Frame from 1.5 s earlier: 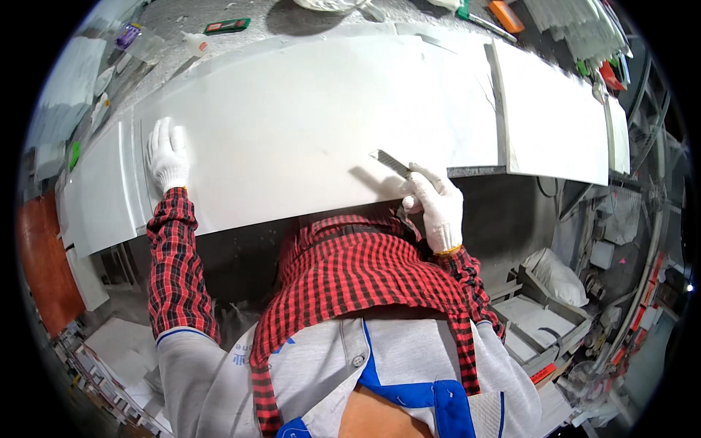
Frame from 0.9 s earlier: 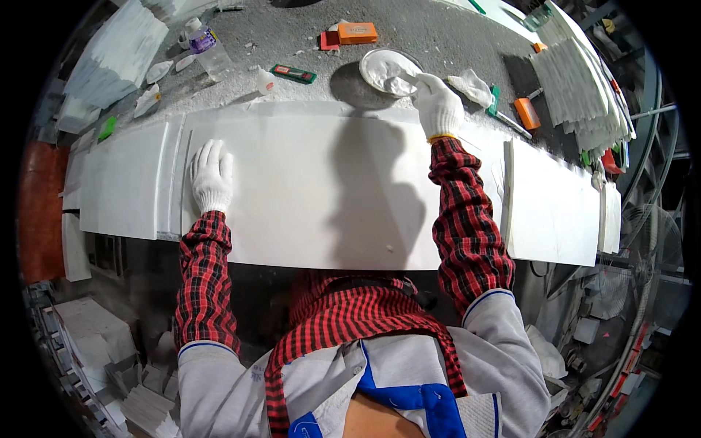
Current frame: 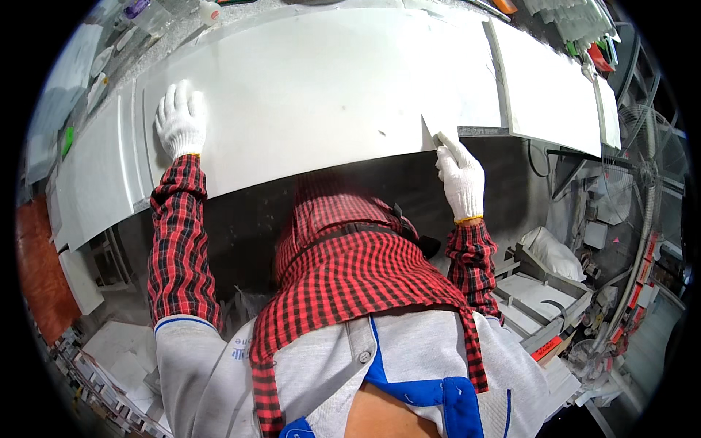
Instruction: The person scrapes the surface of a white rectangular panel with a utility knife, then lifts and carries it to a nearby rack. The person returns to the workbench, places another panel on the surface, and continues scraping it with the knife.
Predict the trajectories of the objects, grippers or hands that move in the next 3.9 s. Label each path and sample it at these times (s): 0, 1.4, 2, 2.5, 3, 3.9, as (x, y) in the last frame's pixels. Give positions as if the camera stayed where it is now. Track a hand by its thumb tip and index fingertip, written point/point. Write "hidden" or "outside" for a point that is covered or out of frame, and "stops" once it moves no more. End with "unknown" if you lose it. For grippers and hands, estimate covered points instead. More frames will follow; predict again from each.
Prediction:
metal utility knife blade: (430, 130) (393, 145) (398, 144) (408, 63) (375, 115) (369, 118)
small white glue bottle: (209, 12) (209, 12) (209, 12) (209, 12) (178, 69) (237, 186)
left hand: (196, 95)/(182, 83) (203, 85)/(188, 73) (202, 84)/(188, 72) (199, 96)/(185, 86) (195, 67)/(169, 71) (244, 174)/(238, 163)
right hand: (442, 150)/(441, 135) (404, 173)/(404, 151) (415, 169)/(411, 150) (409, 84)/(413, 67) (380, 134)/(382, 113) (373, 133)/(376, 116)

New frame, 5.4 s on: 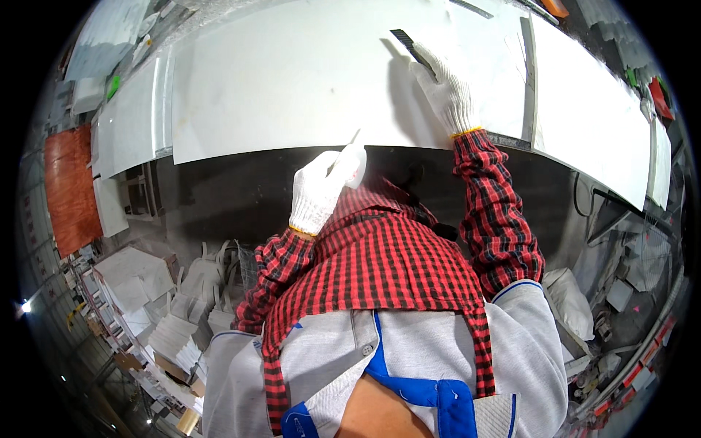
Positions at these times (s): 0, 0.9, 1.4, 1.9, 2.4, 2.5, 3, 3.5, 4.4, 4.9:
metal utility knife blade: (409, 45) (410, 46) (408, 47) (409, 49) (416, 53) (417, 55) (418, 53) (398, 55) outside outside
small white glue bottle: (352, 163) (352, 160) (351, 163) (306, 134) (240, 6) outside stops
left hand: (349, 161)/(345, 161) (348, 159)/(344, 160) (348, 160)/(342, 163) (303, 133)/(307, 126) (252, 7)/(239, 15) outside/(239, 8) (255, 11)/(230, 6) (287, 123)/(265, 104) (297, 71)/(286, 51) (299, 72)/(286, 52)
right hand: (415, 66)/(420, 48) (415, 67)/(420, 48) (415, 68)/(420, 49) (419, 74)/(422, 54) (426, 74)/(427, 54) (426, 76)/(429, 56) (427, 76)/(428, 53) (410, 71)/(413, 55) outside outside

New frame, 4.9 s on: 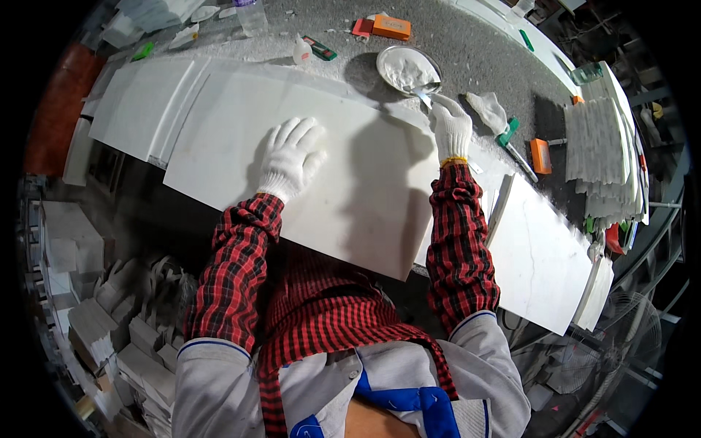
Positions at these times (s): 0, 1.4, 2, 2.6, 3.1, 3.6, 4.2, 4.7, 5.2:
metal utility knife blade: (426, 101) (394, 187) (396, 189) (397, 189) (398, 190) (398, 190) (396, 191) (385, 191) (353, 229)
left hand: (319, 154)/(317, 129) (338, 243)/(347, 210) (334, 255)/(343, 221) (341, 270)/(340, 224) (368, 281)/(376, 244) (351, 265)/(358, 219) (343, 264)/(343, 209) (315, 248)/(315, 193) (324, 247)/(349, 208)
right hand: (436, 106)/(431, 98) (407, 204)/(408, 192) (405, 208)/(406, 196) (405, 208)/(407, 195) (408, 208)/(409, 196) (409, 209)/(410, 196) (408, 210)/(408, 197) (391, 207)/(396, 193) (360, 246)/(367, 234)

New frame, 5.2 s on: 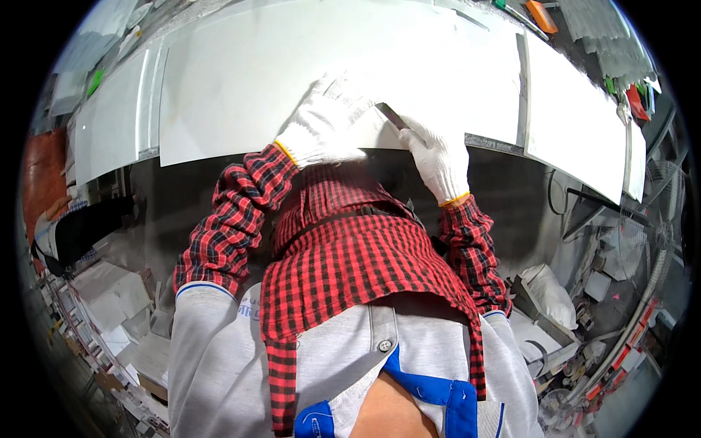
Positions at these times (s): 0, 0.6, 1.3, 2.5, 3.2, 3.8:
metal utility knife blade: (391, 115) (399, 124) (402, 132) (388, 150) (415, 170) (399, 133)
left hand: (365, 147)/(378, 90) (359, 132)/(373, 100) (362, 136)/(377, 108) (366, 149)/(382, 111) (329, 157)/(344, 138) (317, 147)/(313, 119)
right hand: (408, 131)/(409, 116) (407, 137)/(404, 114) (412, 145)/(408, 123) (386, 171)/(398, 155) (408, 190)/(420, 176) (395, 154)/(402, 143)

